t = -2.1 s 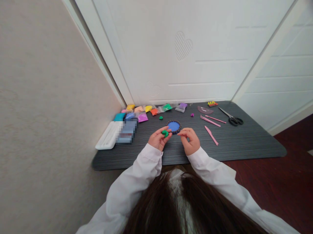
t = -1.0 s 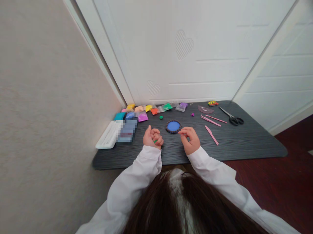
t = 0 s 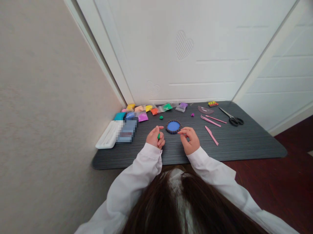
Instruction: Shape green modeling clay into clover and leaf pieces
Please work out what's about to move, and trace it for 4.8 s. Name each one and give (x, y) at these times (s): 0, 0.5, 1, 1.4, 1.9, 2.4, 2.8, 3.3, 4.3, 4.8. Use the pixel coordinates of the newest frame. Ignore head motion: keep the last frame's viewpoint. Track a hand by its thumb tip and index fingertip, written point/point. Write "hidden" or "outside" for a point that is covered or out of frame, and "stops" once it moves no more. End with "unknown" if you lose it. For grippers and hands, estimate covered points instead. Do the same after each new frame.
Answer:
larger green clay piece: (159, 136) (161, 135) (161, 135) (159, 137) (161, 134) (161, 133) (169, 133) (173, 134) (173, 137) (181, 143)
left hand: (158, 126)/(162, 128) (162, 126)/(165, 127) (161, 126)/(163, 130) (159, 126)/(163, 127) (164, 128)/(164, 126) (160, 128)/(164, 131) (171, 134)/(171, 133) (171, 134)/(173, 131) (171, 134)/(170, 132) (159, 133)/(158, 132)
right hand: (182, 135)/(178, 134) (182, 135)/(178, 134) (182, 135)/(178, 134) (182, 135)/(178, 134) (182, 135)/(178, 134) (182, 135)/(178, 134) (178, 137)/(175, 133) (175, 139)/(174, 133) (175, 141)/(174, 135) (185, 140)/(183, 130)

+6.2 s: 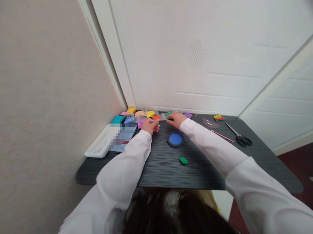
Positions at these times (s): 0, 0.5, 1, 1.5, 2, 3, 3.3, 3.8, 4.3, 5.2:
small green clay ball: (158, 126) (155, 127) (153, 128) hidden hidden (162, 173) (163, 199) hidden (161, 202) (157, 187)
zip bag of green clay: (168, 116) (167, 118) (166, 121) (164, 125) (161, 123) (177, 149) (182, 167) (191, 199) (179, 173) (183, 188)
left hand: (157, 120)/(158, 120) (155, 121)/(158, 121) (154, 120)/(156, 120) (163, 123)/(164, 126) (162, 130)/(163, 133) (178, 166)/(175, 165) (181, 179)/(179, 177) (179, 188)/(177, 190) (177, 178)/(173, 183) (173, 174)/(162, 190)
right hand: (167, 121)/(168, 119) (162, 117)/(164, 114) (162, 118)/(164, 115) (167, 124)/(168, 124) (167, 135)/(163, 131) (184, 174)/(180, 167) (189, 184)/(184, 180) (193, 207)/(184, 205) (183, 187)/(179, 186) (173, 220)/(175, 161)

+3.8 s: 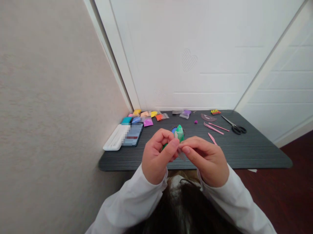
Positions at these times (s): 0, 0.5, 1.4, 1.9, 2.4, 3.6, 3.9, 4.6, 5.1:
small green clay ball: (165, 146) (165, 147) (162, 146) (160, 145) (174, 143) (183, 153) hidden hidden hidden
zip bag of green clay: (179, 135) (175, 134) (179, 149) (182, 149) (183, 149) (185, 154) (185, 153) (180, 145) (179, 143)
left hand: (175, 141)/(174, 144) (175, 142)/(173, 147) (174, 146)/(167, 156) (168, 145)/(170, 147) (176, 150)/(171, 139) (184, 166)/(186, 156) (183, 163)/(189, 158) (168, 144)/(171, 142) (169, 144)/(170, 140)
right hand: (185, 152)/(179, 150) (180, 149)/(177, 147) (176, 172)/(175, 136) (174, 160)/(176, 142) (173, 156)/(175, 142) (174, 164)/(174, 143) (177, 165)/(174, 144) (176, 154)/(174, 146) (178, 150)/(173, 145)

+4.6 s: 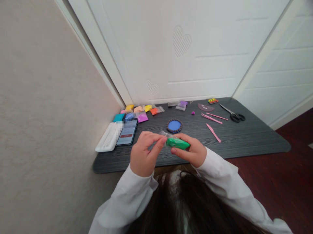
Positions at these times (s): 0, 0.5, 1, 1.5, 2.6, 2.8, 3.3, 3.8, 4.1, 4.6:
left hand: (163, 142)/(166, 140) (164, 142)/(165, 137) (163, 140)/(161, 135) (161, 138)/(161, 138) (163, 142)/(165, 142) (164, 142)/(165, 144) (164, 140)/(164, 143) (166, 139)/(166, 147) (169, 140)/(167, 146) (170, 141)/(171, 142)
right hand: (173, 152)/(170, 142) (175, 148)/(169, 142) (178, 142)/(173, 146) (176, 145)/(172, 148) (180, 141)/(176, 144) (181, 140)/(176, 143) (180, 139)/(176, 142) (180, 138)/(179, 141) (178, 141)/(177, 143) (176, 138)/(174, 142)

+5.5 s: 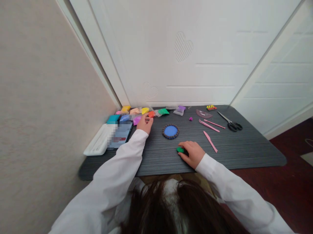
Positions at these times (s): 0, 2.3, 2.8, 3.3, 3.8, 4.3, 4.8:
larger green clay piece: (180, 150) (189, 141) (189, 141) (190, 141) hidden hidden hidden
wide pink sculpting knife: (210, 142) (210, 142) (210, 130) (207, 133) stops
left hand: (153, 119)/(149, 114) (158, 124)/(157, 123) (159, 125)/(158, 123) stops
right hand: (180, 153)/(179, 147) (203, 136)/(204, 131) (206, 131)/(204, 130) (189, 144)/(187, 141) (180, 132)/(183, 122) (183, 152)/(185, 136) (178, 132)/(181, 121)

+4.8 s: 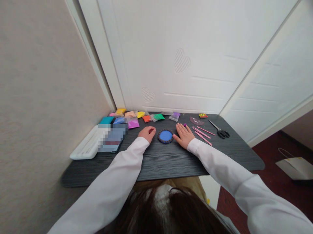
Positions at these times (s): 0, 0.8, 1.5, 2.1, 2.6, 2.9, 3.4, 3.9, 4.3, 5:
right hand: (174, 137)/(176, 126) (174, 134)/(175, 123) (175, 141)/(175, 130) (174, 138)/(174, 128) (175, 143)/(175, 132) (211, 97)/(207, 98) (189, 144)/(186, 135) (189, 148)/(187, 145) (192, 148)/(188, 145) (178, 140)/(179, 131)

